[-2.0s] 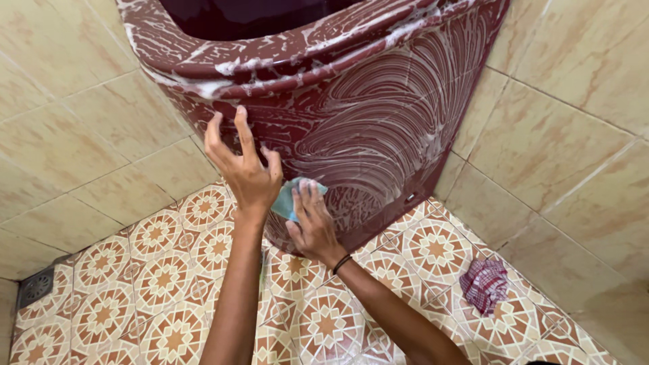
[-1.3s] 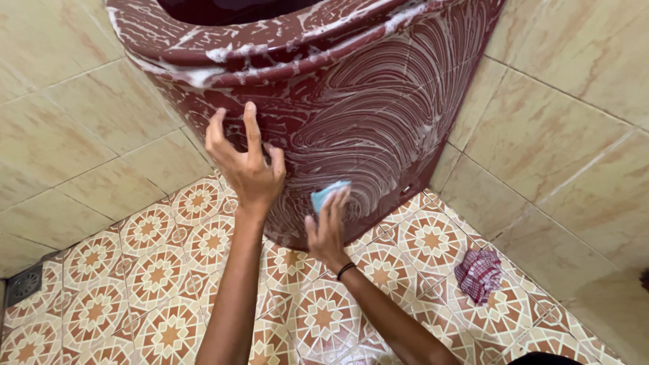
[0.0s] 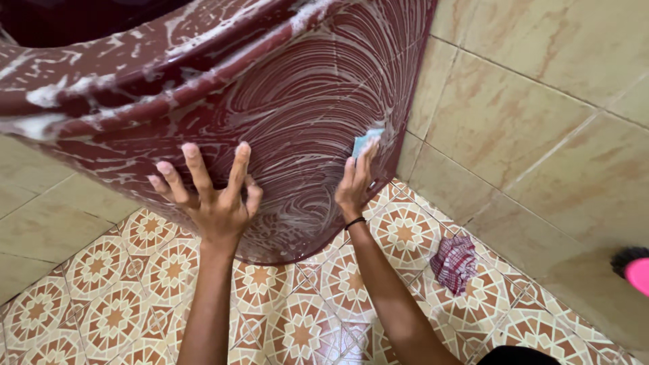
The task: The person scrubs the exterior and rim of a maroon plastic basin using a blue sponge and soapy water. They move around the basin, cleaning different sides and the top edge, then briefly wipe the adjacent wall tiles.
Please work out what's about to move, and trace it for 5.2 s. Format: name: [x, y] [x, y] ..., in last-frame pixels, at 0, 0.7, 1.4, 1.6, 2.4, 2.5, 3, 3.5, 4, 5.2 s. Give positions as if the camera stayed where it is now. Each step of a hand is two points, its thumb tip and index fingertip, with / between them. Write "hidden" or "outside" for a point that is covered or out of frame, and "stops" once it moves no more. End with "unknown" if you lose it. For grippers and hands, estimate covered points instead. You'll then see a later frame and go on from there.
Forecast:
blue sponge: [366, 142] [387, 134] [391, 166] [391, 158] [381, 130] [388, 144] [392, 158] [396, 162] [365, 196] [368, 181]
left hand: [249, 175]/[244, 146] [255, 182]/[243, 150] [251, 193]/[236, 159] [252, 195]/[235, 164] [260, 196]/[244, 162] [261, 198]/[247, 163] [268, 195]/[256, 164] [275, 193]/[263, 162] [277, 192]/[268, 158] [275, 189]/[274, 155]
right hand: [355, 163]/[372, 149] [378, 148]/[390, 133] [387, 160]/[388, 157] [386, 162]/[386, 158] [372, 149]/[382, 137] [379, 152]/[381, 148] [384, 159]/[385, 157] [392, 160]/[381, 167] [379, 172]/[367, 188] [378, 175]/[363, 170]

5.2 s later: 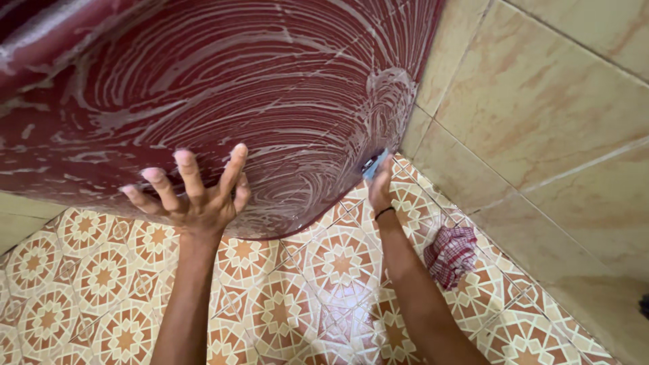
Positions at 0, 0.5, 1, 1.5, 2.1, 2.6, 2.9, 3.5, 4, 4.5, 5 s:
left hand: [242, 180]/[237, 143] [243, 179]/[242, 144] [242, 177]/[239, 138] [242, 174]/[241, 140] [245, 174]/[244, 140] [244, 174]/[244, 140] [248, 177]/[247, 140] [250, 174]/[251, 141] [252, 176]/[252, 140] [255, 180]/[255, 140] [251, 173]/[256, 139]
right hand: [387, 158]/[372, 151] [347, 183]/[345, 186] [358, 168]/[355, 171] [359, 174]/[370, 164] [352, 176]/[364, 167] [381, 159]/[373, 153] [394, 156]/[386, 151] [377, 167]/[369, 166] [381, 165]/[379, 161] [376, 170]/[378, 156] [388, 160]/[382, 150]

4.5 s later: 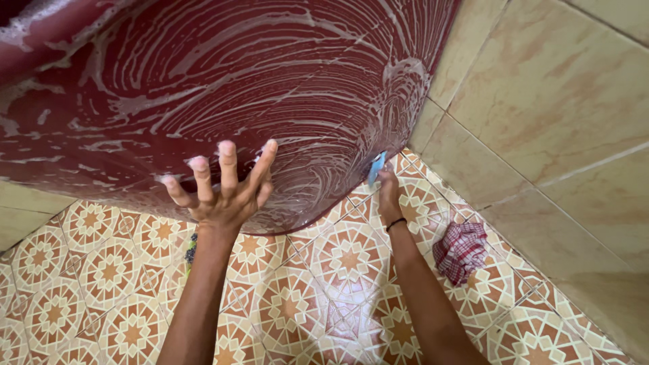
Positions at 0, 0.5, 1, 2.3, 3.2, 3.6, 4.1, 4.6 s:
blue sponge: [377, 167] [380, 163] [358, 182] [366, 167] [361, 171] [299, 222] [288, 229] [315, 214]
left hand: [270, 176]/[271, 136] [266, 169]/[272, 136] [265, 171]/[270, 135] [260, 172]/[273, 147] [243, 187]/[258, 160] [215, 187]/[247, 159] [226, 197]/[239, 166] [210, 195]/[234, 166]
right hand: [381, 169]/[384, 156] [394, 160]/[388, 150] [382, 159]/[389, 148] [354, 172]/[361, 173] [351, 173]/[349, 166] [309, 204]/[304, 202] [298, 213]/[296, 211] [324, 209]/[325, 203]

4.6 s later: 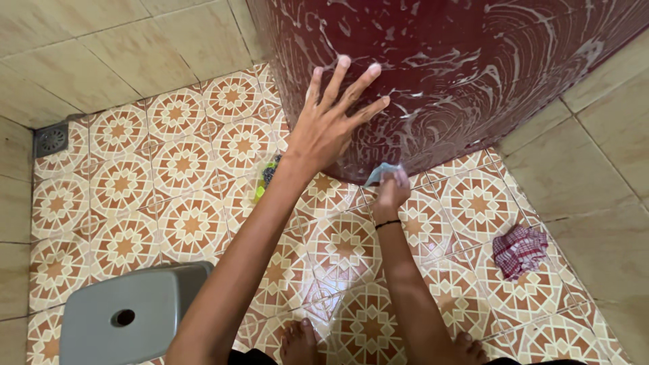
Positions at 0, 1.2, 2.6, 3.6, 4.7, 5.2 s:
blue sponge: [382, 174] [350, 164] hidden [336, 164] [511, 38] [538, 9]
left hand: [343, 119]/[391, 96] [343, 120]/[388, 98] [335, 115]/[386, 102] [345, 106]/[366, 92] [342, 73]/[342, 55] [342, 68]/[343, 47]
right hand: [393, 173]/[395, 167] [357, 171]/[358, 169] [318, 169]/[322, 170] [329, 172]/[329, 165] [480, 63]/[505, 39] [473, 51]/[538, 23]

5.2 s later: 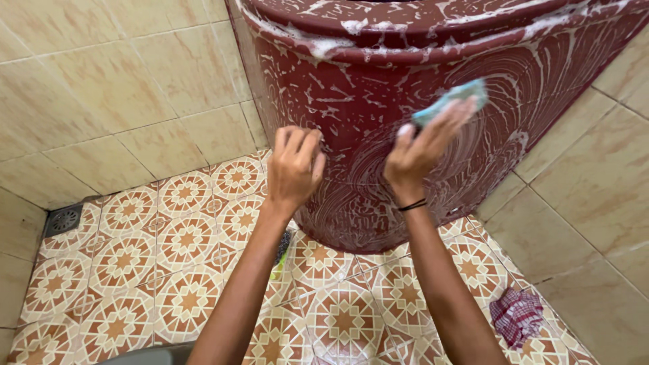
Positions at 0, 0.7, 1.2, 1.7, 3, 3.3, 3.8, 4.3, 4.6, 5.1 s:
blue sponge: [451, 102] [415, 127] [373, 128] [340, 130] [412, 140] [497, 129] [511, 124] [466, 80] [535, 98] [559, 44]
left hand: [318, 147]/[317, 133] [334, 143]/[326, 108] [328, 134]/[322, 107] [345, 145]/[342, 123] [388, 156]/[398, 138] [379, 166]/[392, 133] [385, 175]/[396, 141] [384, 181]/[400, 143] stops
right hand: [414, 130]/[454, 111] [398, 147]/[427, 123] [363, 155]/[373, 126] [357, 155]/[346, 140] [410, 154]/[431, 126] [488, 130]/[509, 118] [492, 136]/[489, 135] [460, 103]/[484, 76] [520, 99]/[530, 88] [534, 62]/[571, 37]

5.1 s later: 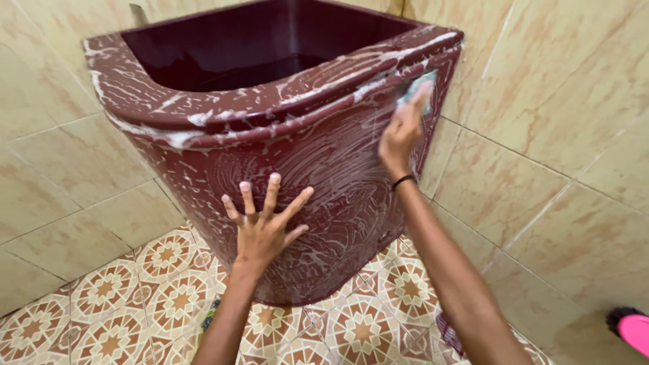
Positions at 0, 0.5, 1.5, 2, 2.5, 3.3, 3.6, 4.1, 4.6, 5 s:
blue sponge: [419, 92] [407, 179] [413, 167] [389, 226] [377, 128] [400, 148] [317, 171] [310, 154] [390, 94] [357, 79]
left hand: [309, 228]/[311, 194] [309, 227]/[312, 193] [306, 231]/[313, 197] [307, 233]/[318, 198] [309, 230]/[318, 196] [304, 237]/[316, 199] [302, 219]/[304, 193] [303, 216]/[281, 183] [299, 213]/[278, 180] [292, 196]/[271, 164]
right hand: [406, 107]/[425, 86] [402, 176]/[400, 174] [413, 165]/[407, 166] [391, 212]/[383, 217] [366, 154]/[385, 130] [386, 163]/[397, 151] [320, 186]/[326, 163] [310, 175]/[315, 151] [367, 112]/[393, 86] [348, 108]/[358, 74]

